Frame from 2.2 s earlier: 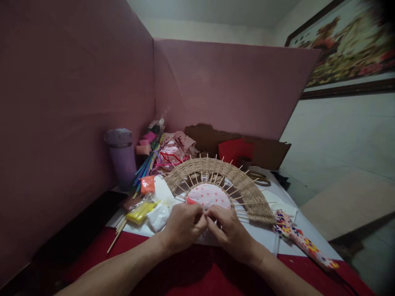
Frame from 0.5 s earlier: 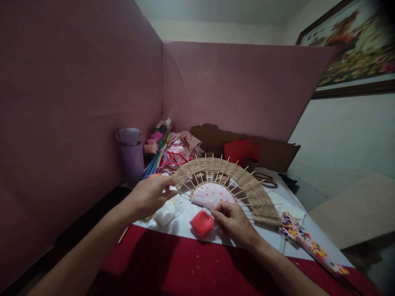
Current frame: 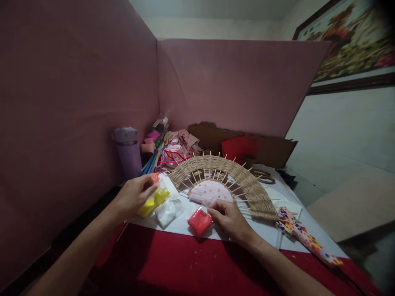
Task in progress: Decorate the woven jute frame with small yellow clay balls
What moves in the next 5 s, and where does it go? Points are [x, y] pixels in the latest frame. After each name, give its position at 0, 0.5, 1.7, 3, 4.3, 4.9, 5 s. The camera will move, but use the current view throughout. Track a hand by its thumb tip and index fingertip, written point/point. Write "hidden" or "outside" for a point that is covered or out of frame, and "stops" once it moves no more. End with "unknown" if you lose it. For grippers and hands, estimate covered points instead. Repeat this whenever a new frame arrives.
small yellow clay piece in clear plastic bag: [159, 196] [189, 189] [200, 212] [202, 190] [207, 193] stops
left hand: [158, 185]/[153, 193] [191, 173]/[186, 174] [214, 194]/[210, 199] [209, 198]/[204, 208] [207, 185]/[206, 189] stops
right hand: [210, 210]/[211, 217] [214, 201]/[208, 202] [214, 200]/[215, 206] [221, 203]/[216, 204] [218, 198]/[212, 190] [216, 197]/[209, 187] [217, 196]/[208, 189]

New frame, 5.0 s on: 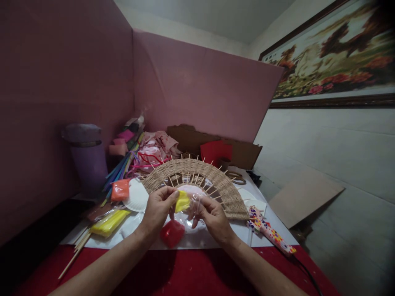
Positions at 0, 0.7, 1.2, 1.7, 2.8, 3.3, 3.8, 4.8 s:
small yellow clay piece in clear plastic bag: [183, 201] [181, 206] [180, 209] [181, 207] [180, 199] [186, 199] [186, 202] [187, 209]
left hand: [183, 191]/[180, 196] [181, 193]/[181, 194] [179, 196]/[183, 195] [181, 192]/[182, 190] [194, 222]/[194, 233] [182, 189]/[182, 190] [183, 191]/[182, 193] [181, 194]/[180, 199]
right hand: [193, 203]/[185, 196] [193, 208]/[183, 212] [196, 214]/[186, 213] [197, 213]/[200, 221] [187, 220]/[180, 196] [197, 210]/[186, 198] [200, 214]/[187, 201] [202, 213]/[195, 214]

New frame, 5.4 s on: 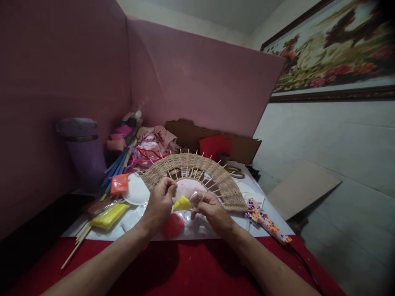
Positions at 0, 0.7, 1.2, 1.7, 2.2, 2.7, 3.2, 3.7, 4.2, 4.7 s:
small yellow clay piece in clear plastic bag: [183, 203] [182, 199] [181, 200] [180, 201] [182, 203] [180, 202] [181, 202] [184, 202] [186, 195] [184, 201]
left hand: [176, 186]/[175, 191] [183, 189]/[178, 194] [183, 186]/[177, 193] [183, 186]/[177, 193] [184, 187]/[178, 194] [181, 186]/[175, 193] [180, 188]/[177, 194] [181, 189]/[179, 196] [178, 186]/[176, 193] [181, 189]/[179, 196]
right hand: [194, 206]/[187, 204] [190, 206]/[184, 193] [192, 203]/[188, 201] [189, 207]/[179, 196] [195, 213]/[182, 199] [186, 206]/[180, 204] [184, 206]/[182, 210] [185, 205]/[181, 204] [196, 193]/[191, 193] [187, 205]/[180, 196]

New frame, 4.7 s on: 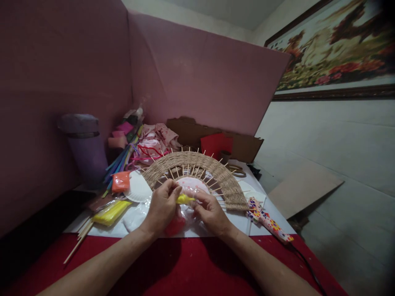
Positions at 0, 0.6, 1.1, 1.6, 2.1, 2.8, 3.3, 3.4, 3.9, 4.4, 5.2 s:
small yellow clay piece in clear plastic bag: [185, 199] [186, 195] [190, 189] [188, 191] [183, 199] [186, 197] [186, 198] [186, 198] [186, 202] [188, 197] [186, 191]
left hand: [183, 187]/[180, 193] [180, 185]/[178, 191] [190, 188]/[185, 182] [188, 189]/[183, 184] [183, 184]/[179, 192] [185, 185]/[181, 193] [183, 185]/[180, 194] [182, 185]/[180, 194] [184, 189]/[183, 199] [183, 186]/[181, 182] [187, 205]/[190, 208]
right hand: [188, 202]/[181, 194] [195, 193]/[195, 200] [197, 190]/[193, 186] [192, 196]/[187, 190] [189, 204]/[184, 197] [197, 199]/[189, 195] [191, 202]/[183, 200] [191, 200]/[183, 202] [188, 202]/[185, 205] [192, 197]/[188, 200] [191, 195]/[187, 202]

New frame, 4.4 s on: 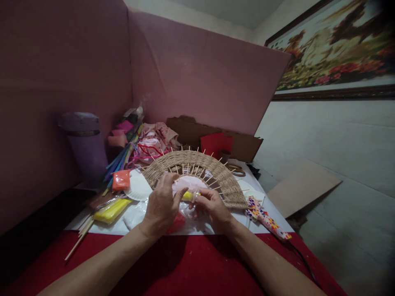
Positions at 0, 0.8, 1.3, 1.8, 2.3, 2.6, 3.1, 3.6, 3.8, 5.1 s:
left hand: [183, 185]/[181, 180] [187, 203]/[189, 207] [194, 206]/[195, 213] [188, 186]/[185, 192] [188, 186]/[186, 193] [185, 187]/[180, 194] [182, 185]/[178, 191] [181, 185]/[178, 191] [182, 186]/[179, 191] [180, 183]/[176, 189]
right hand: [192, 196]/[187, 198] [191, 194]/[186, 200] [190, 195]/[188, 200] [195, 193]/[192, 196] [194, 194]/[190, 196] [196, 191]/[194, 196] [190, 196]/[185, 194] [190, 199]/[185, 194] [188, 200]/[180, 195] [188, 202]/[180, 188]

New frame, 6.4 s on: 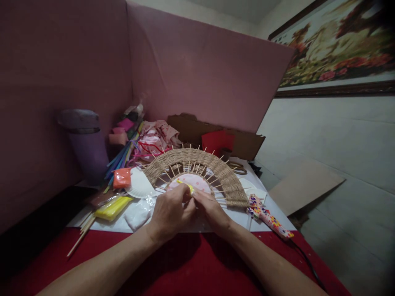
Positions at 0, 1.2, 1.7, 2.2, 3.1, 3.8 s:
left hand: [191, 198]/[188, 200] [191, 195]/[186, 202] [183, 189]/[180, 195] [184, 191]/[182, 196] [181, 179]/[180, 175] [185, 181]/[184, 182]
right hand: [192, 191]/[182, 190] [193, 196]/[187, 200] [194, 206]/[183, 192] [195, 205]/[186, 188] [196, 190]/[193, 184] [189, 196]/[190, 188]

